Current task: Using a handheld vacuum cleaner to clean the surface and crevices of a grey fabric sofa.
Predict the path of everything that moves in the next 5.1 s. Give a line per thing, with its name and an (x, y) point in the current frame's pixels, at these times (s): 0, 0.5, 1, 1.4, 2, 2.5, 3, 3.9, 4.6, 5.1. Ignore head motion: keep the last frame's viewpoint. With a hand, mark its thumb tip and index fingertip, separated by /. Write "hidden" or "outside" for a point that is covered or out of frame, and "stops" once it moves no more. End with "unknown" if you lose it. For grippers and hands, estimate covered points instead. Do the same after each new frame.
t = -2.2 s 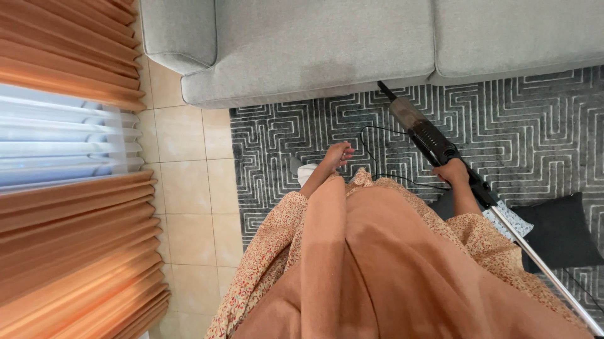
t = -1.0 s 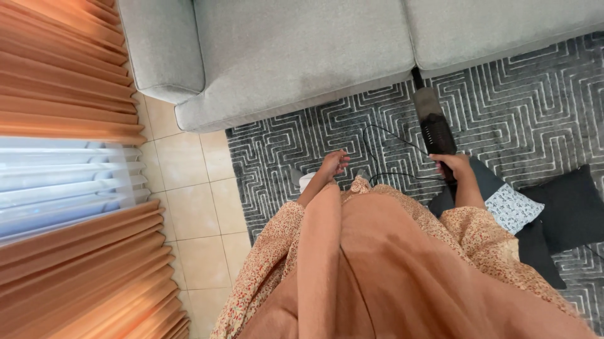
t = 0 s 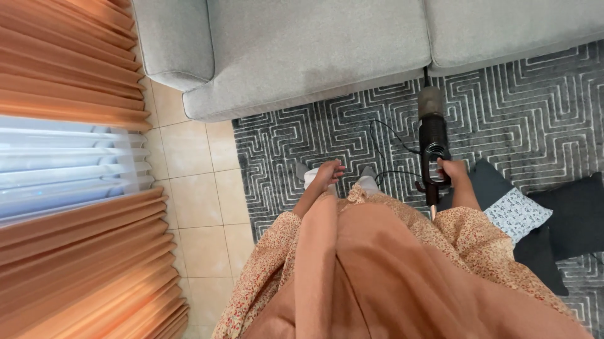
black handheld vacuum cleaner: (433, 137) (428, 138) (425, 136) (417, 134) (405, 124) (398, 117) (394, 114) (370, 127) (358, 130) (347, 131)
left hand: (339, 160)/(342, 161) (331, 166)/(335, 168) (318, 159)/(322, 161) (313, 159)/(317, 160) (300, 154)/(305, 155) (293, 147)/(298, 147) (287, 142)/(293, 143) (277, 135)/(283, 136) (267, 126)/(272, 128) (258, 126)/(266, 129)
right hand: (435, 158)/(438, 166) (427, 171)/(427, 174) (420, 170)/(418, 173) (409, 166)/(408, 171) (400, 157)/(398, 161) (397, 151)/(395, 155) (397, 147)/(394, 150) (366, 155)/(364, 159) (353, 161)/(351, 164) (341, 161)/(337, 162)

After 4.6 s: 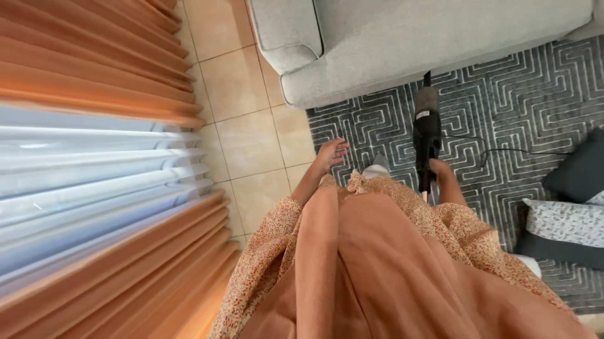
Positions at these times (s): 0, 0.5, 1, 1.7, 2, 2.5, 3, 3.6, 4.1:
black handheld vacuum cleaner: (427, 129) (418, 131) (411, 125) (400, 125) (391, 125) (391, 131) (378, 137) (367, 139) (363, 143)
left hand: (342, 138)/(345, 139) (331, 140)/(337, 142) (327, 142)/(330, 142) (324, 141)/(328, 143) (322, 139)/(327, 141) (330, 141)/(334, 143) (312, 136)/(316, 140) stops
right hand: (425, 161)/(422, 165) (416, 164)/(409, 165) (411, 158)/(409, 162) (402, 158)/(399, 161) (395, 157)/(392, 160) (393, 163)/(389, 167) (375, 169)/(373, 172) (365, 172)/(367, 175) (360, 176)/(363, 178)

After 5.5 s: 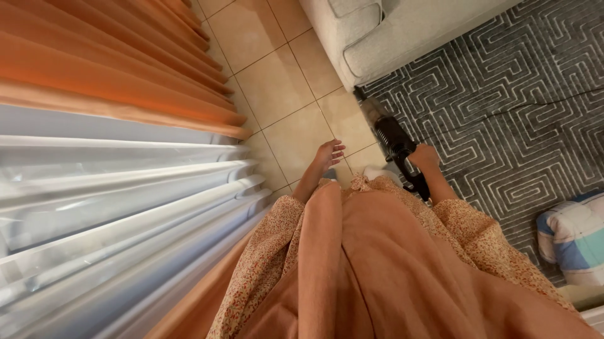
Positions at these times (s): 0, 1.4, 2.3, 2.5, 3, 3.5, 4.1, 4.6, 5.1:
black handheld vacuum cleaner: (392, 135) (405, 136) (434, 129) (444, 125) (447, 116) (458, 107) (470, 96) (486, 91) (498, 85)
left hand: (338, 139)/(342, 142) (374, 131)/(378, 133) (425, 122)/(427, 126) (428, 120)/(428, 122) (427, 121)/(430, 123) (433, 115)/(435, 118) (443, 113)/(444, 116) (457, 113)/(457, 113) (474, 89)/(476, 92)
right hand: (410, 155)/(418, 160) (433, 149)/(437, 148) (459, 153)/(469, 152) (467, 151)/(475, 150) (474, 138)/(483, 138) (484, 129)/(490, 128) (497, 117)/(502, 119) (512, 113)/(518, 112) (525, 111)/(532, 108)

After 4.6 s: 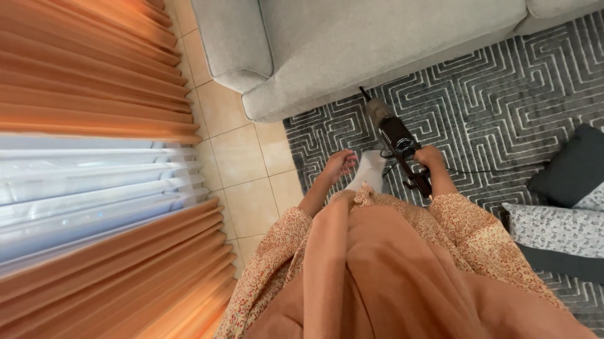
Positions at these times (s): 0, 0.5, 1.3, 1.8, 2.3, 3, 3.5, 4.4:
black handheld vacuum cleaner: (395, 133) (405, 130) (431, 112) (447, 102) (489, 94) (509, 90) (526, 82) (540, 79)
left hand: (350, 151)/(353, 151) (369, 131)/(373, 134) (398, 102)/(403, 107) (402, 95)/(407, 100) (436, 106)/(440, 110) (485, 102)/(486, 105) (471, 103)/(476, 107) (464, 104)/(469, 107)
right hand: (414, 158)/(421, 158) (422, 159)/(431, 157) (452, 138)/(461, 138) (465, 131)/(472, 128) (515, 118)/(518, 117) (540, 114)/(548, 110) (551, 110)/(558, 89) (558, 107)/(570, 93)

